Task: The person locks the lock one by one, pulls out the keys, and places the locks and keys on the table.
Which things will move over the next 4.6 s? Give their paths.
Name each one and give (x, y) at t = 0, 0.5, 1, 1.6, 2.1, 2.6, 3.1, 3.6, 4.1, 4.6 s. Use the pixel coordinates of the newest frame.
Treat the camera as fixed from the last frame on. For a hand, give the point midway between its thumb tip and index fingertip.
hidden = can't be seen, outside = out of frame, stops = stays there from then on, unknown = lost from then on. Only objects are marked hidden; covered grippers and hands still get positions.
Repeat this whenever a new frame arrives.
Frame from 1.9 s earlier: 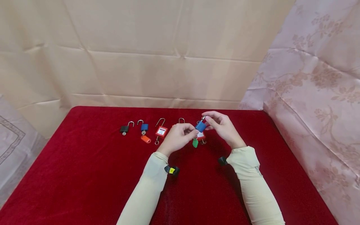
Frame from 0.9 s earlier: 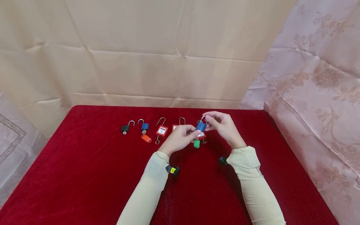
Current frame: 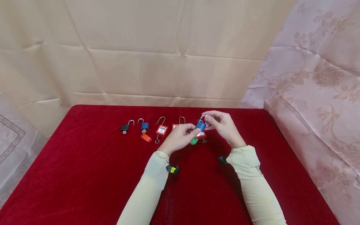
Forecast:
blue padlock: (201, 126) (200, 123) (198, 123) (198, 122) (198, 122) (199, 124) (199, 122) (199, 122) (196, 118) (198, 119)
key with green tag: (195, 140) (194, 136) (195, 137) (195, 136) (194, 137) (191, 140) (193, 137) (195, 138) (190, 133) (192, 135)
left hand: (200, 132) (199, 127) (197, 127) (196, 126) (197, 127) (197, 129) (198, 130) (198, 130) (196, 125) (197, 125)

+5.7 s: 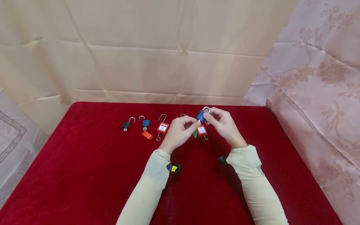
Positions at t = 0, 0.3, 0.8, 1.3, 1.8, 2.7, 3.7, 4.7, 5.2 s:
blue padlock: (202, 116) (202, 116) (204, 112) (209, 110) (207, 111) (205, 114) (193, 126) stops
key with green tag: (195, 133) (195, 133) (193, 134) (193, 131) (194, 131) (193, 141) (185, 160) (185, 164) (189, 160)
left hand: (201, 124) (200, 124) (199, 126) (196, 124) (194, 124) (196, 133) (191, 151) (190, 156) (190, 142)
right hand: (204, 116) (204, 115) (207, 111) (211, 110) (208, 111) (206, 113) (194, 125) stops

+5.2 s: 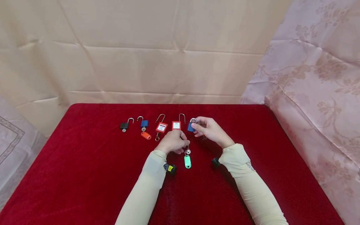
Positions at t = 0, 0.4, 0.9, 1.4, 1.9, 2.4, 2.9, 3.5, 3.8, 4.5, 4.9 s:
blue padlock: (191, 126) (191, 129) (189, 130) (188, 132) stops
left hand: (189, 142) (188, 130) (186, 131) (186, 133) (186, 133) (187, 137) (187, 138) (193, 130) (194, 132) (194, 134) (194, 135)
right hand: (192, 126) (191, 127) (191, 126) (191, 129) (192, 130) (191, 132) (191, 131) (202, 122) (202, 126) (201, 131) (199, 132)

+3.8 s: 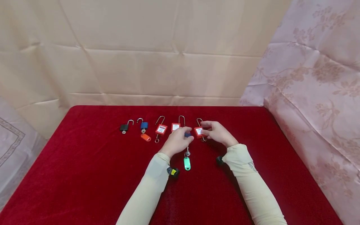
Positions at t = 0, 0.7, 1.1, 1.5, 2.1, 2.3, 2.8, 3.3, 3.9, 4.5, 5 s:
red padlock's key with ring: (204, 139) (202, 141) (202, 143) (201, 143) (199, 138) (196, 136) (193, 137) (192, 140) stops
right hand: (201, 128) (200, 132) (198, 134) (198, 133) (199, 126) (199, 125) (196, 126) (201, 114) stops

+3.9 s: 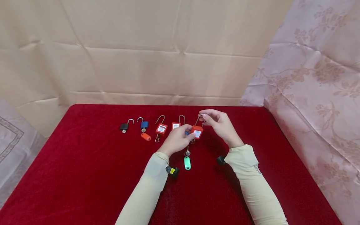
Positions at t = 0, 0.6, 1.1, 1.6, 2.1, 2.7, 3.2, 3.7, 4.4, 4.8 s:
red padlock with white label: (197, 133) (197, 132) (197, 132) (197, 131) (196, 127) (195, 123) (196, 121) (197, 119) stops
red padlock's key with ring: (192, 141) (192, 141) (192, 141) (192, 140) (193, 137) (193, 133) (194, 130) (195, 127) stops
left hand: (195, 132) (195, 132) (195, 131) (195, 130) (193, 126) (193, 122) (195, 124) (197, 127) stops
right hand: (202, 115) (202, 116) (201, 117) (200, 116) (200, 115) (197, 121) (199, 119) (201, 115) stops

